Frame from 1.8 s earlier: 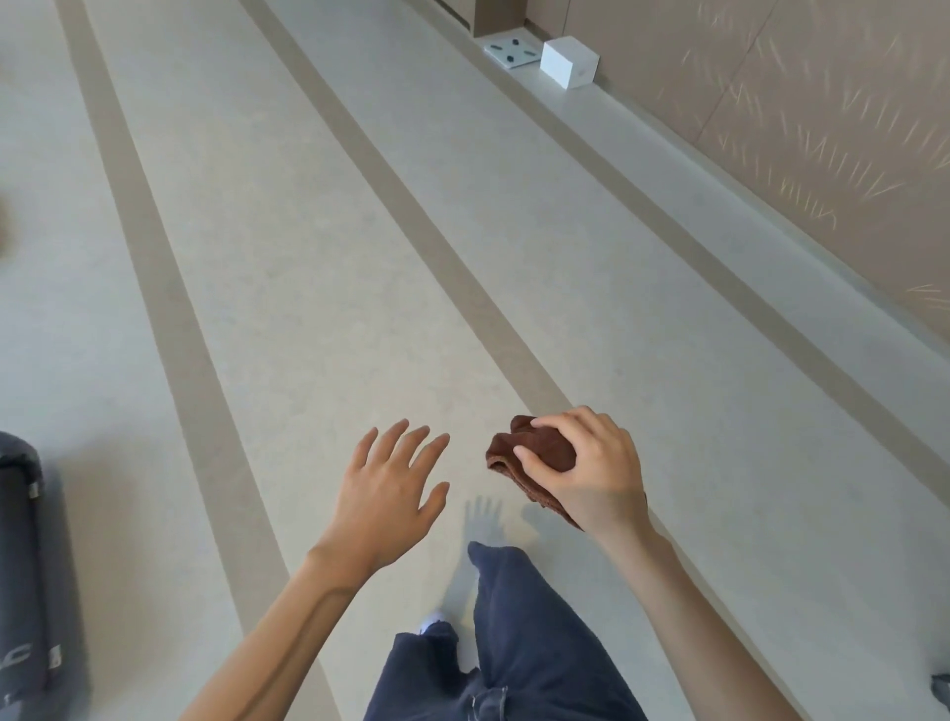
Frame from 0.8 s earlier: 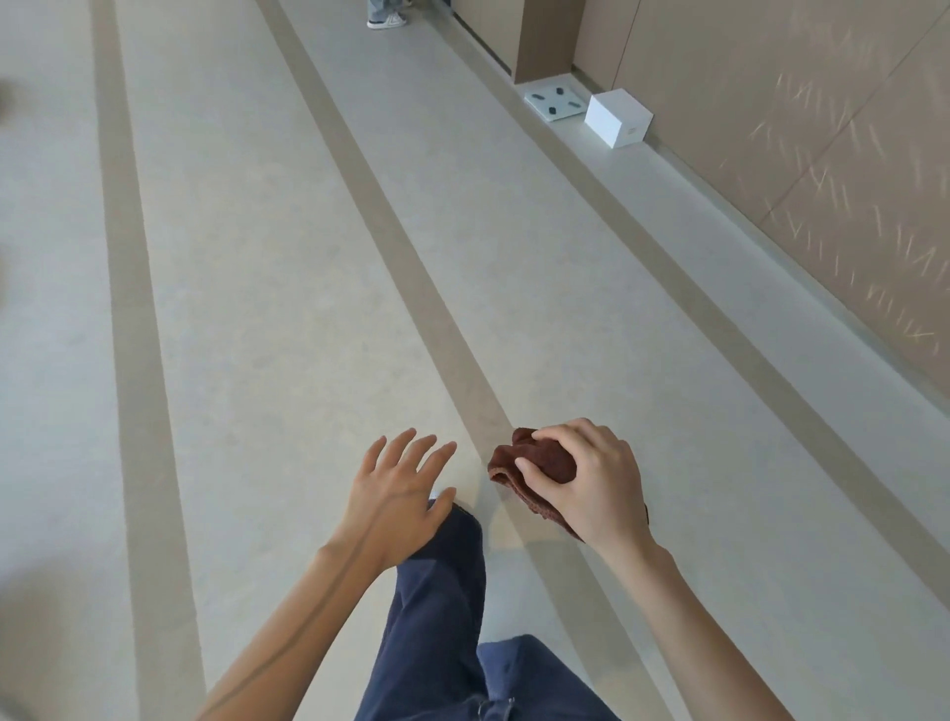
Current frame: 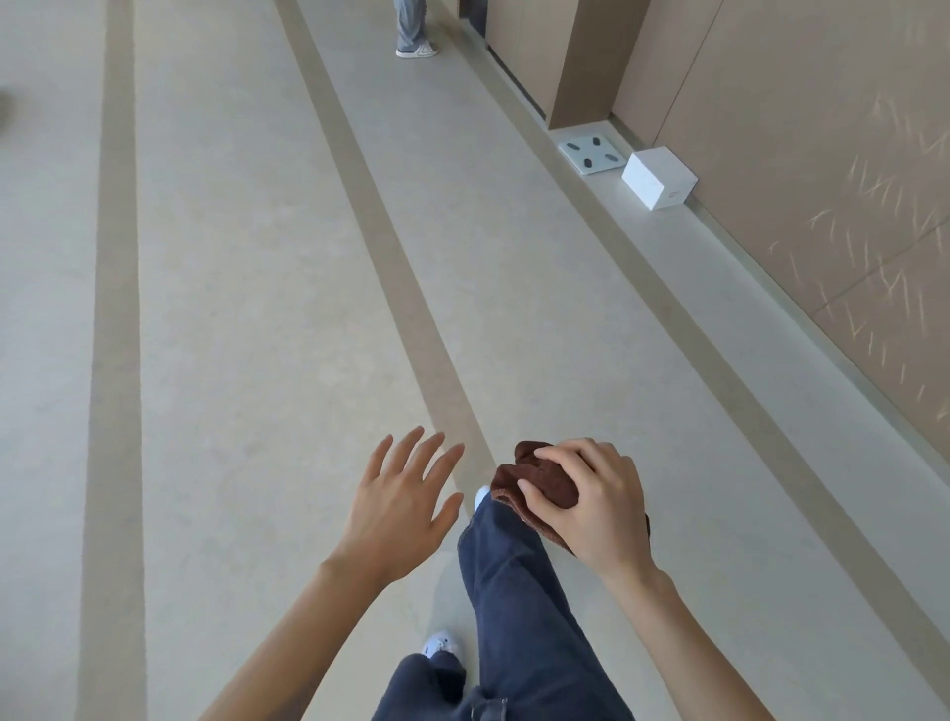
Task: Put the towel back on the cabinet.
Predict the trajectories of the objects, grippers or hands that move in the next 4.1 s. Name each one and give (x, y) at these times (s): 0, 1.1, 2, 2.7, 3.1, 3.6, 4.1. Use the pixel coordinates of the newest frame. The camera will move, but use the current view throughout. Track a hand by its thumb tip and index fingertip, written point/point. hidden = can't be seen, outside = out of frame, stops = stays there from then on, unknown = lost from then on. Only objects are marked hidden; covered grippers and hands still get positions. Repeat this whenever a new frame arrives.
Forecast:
brown towel: (540, 483) (488, 111) outside outside outside outside outside
left hand: (455, 493)/(451, 458) (442, 114)/(442, 112) outside/(422, 5) outside outside outside outside
right hand: (526, 477)/(539, 457) (480, 100)/(491, 105) outside outside outside outside outside

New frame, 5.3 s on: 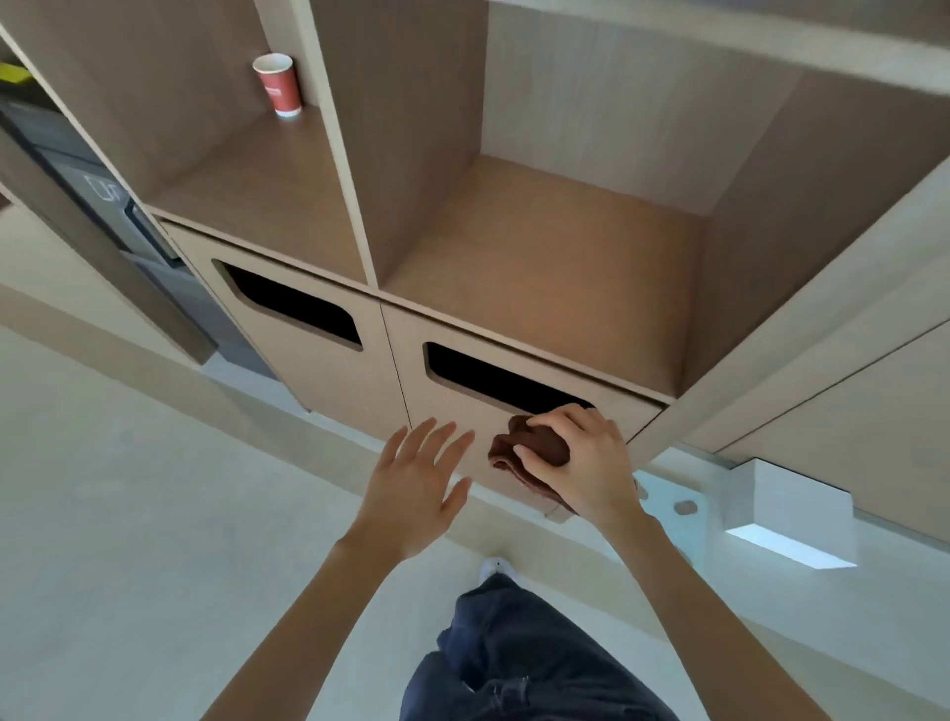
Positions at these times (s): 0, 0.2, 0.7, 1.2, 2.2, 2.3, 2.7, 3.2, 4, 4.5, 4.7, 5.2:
brown towel: (533, 452) (546, 380) (547, 334) (567, 338) (550, 362) (549, 363) (547, 344) (555, 295) (552, 325) (552, 329) (543, 329) (547, 306)
left hand: (467, 471)/(462, 445) (489, 398)/(483, 375) (498, 335)/(498, 320) (523, 325)/(545, 313) (534, 330)/(546, 306) (532, 334)/(536, 311) (529, 305)/(541, 291) (521, 266)/(537, 245) (530, 308)/(541, 286) (490, 347)/(522, 320) (493, 316)/(511, 321) (516, 225)/(529, 207)
right hand: (520, 445)/(533, 429) (536, 366)/(545, 354) (560, 300)/(561, 287) (594, 344)/(590, 332) (553, 335)/(572, 303) (550, 335)/(565, 305) (554, 323)/(566, 293) (587, 288)/(591, 272) (561, 302)/(577, 301) (565, 358)/(555, 335) (573, 344)/(556, 328) (631, 276)/(630, 264)

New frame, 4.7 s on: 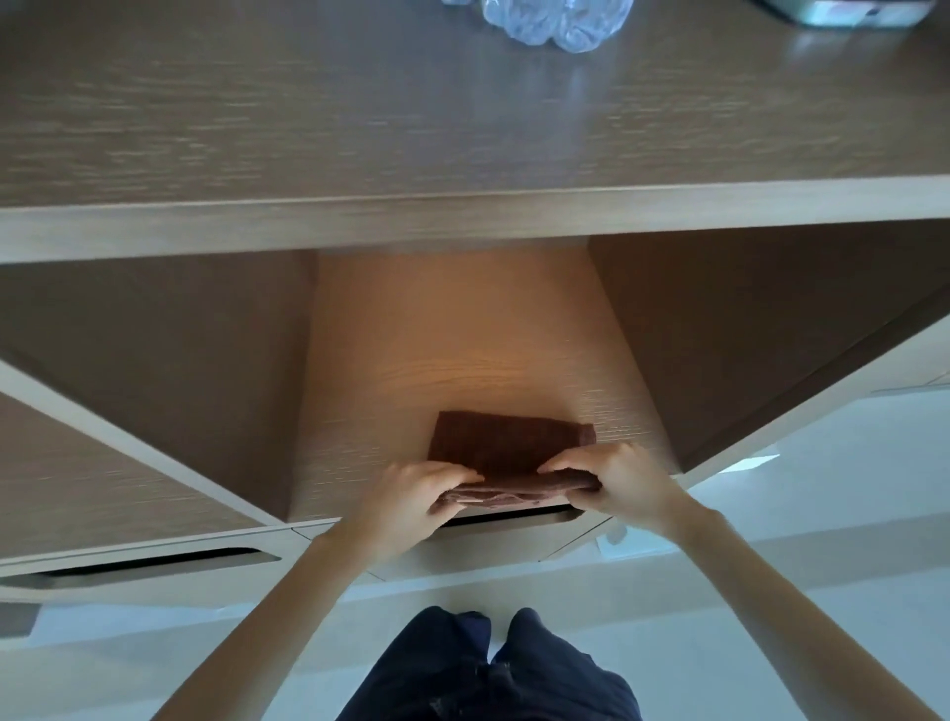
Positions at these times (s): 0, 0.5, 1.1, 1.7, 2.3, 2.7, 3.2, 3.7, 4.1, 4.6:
brown towel: (512, 461) (503, 430) (512, 425) (511, 430) (510, 426) (507, 424) (502, 417) (508, 415) (551, 381) (553, 357)
left hand: (463, 495)/(480, 480) (424, 354)/(426, 323) (525, 453)/(520, 400) (491, 427)/(495, 401) (492, 433)/(486, 391) (489, 419)/(482, 380) (497, 434)/(481, 376) (483, 475)/(479, 427) (538, 443)/(529, 395) (522, 429)/(527, 394)
right hand: (570, 483)/(541, 471) (580, 364)/(569, 349) (583, 449)/(583, 436) (592, 425)/(585, 435) (542, 359)/(544, 356) (536, 416)/(537, 398) (524, 392)/(526, 365) (564, 468)/(544, 443) (590, 436)/(587, 405) (568, 418)/(573, 406)

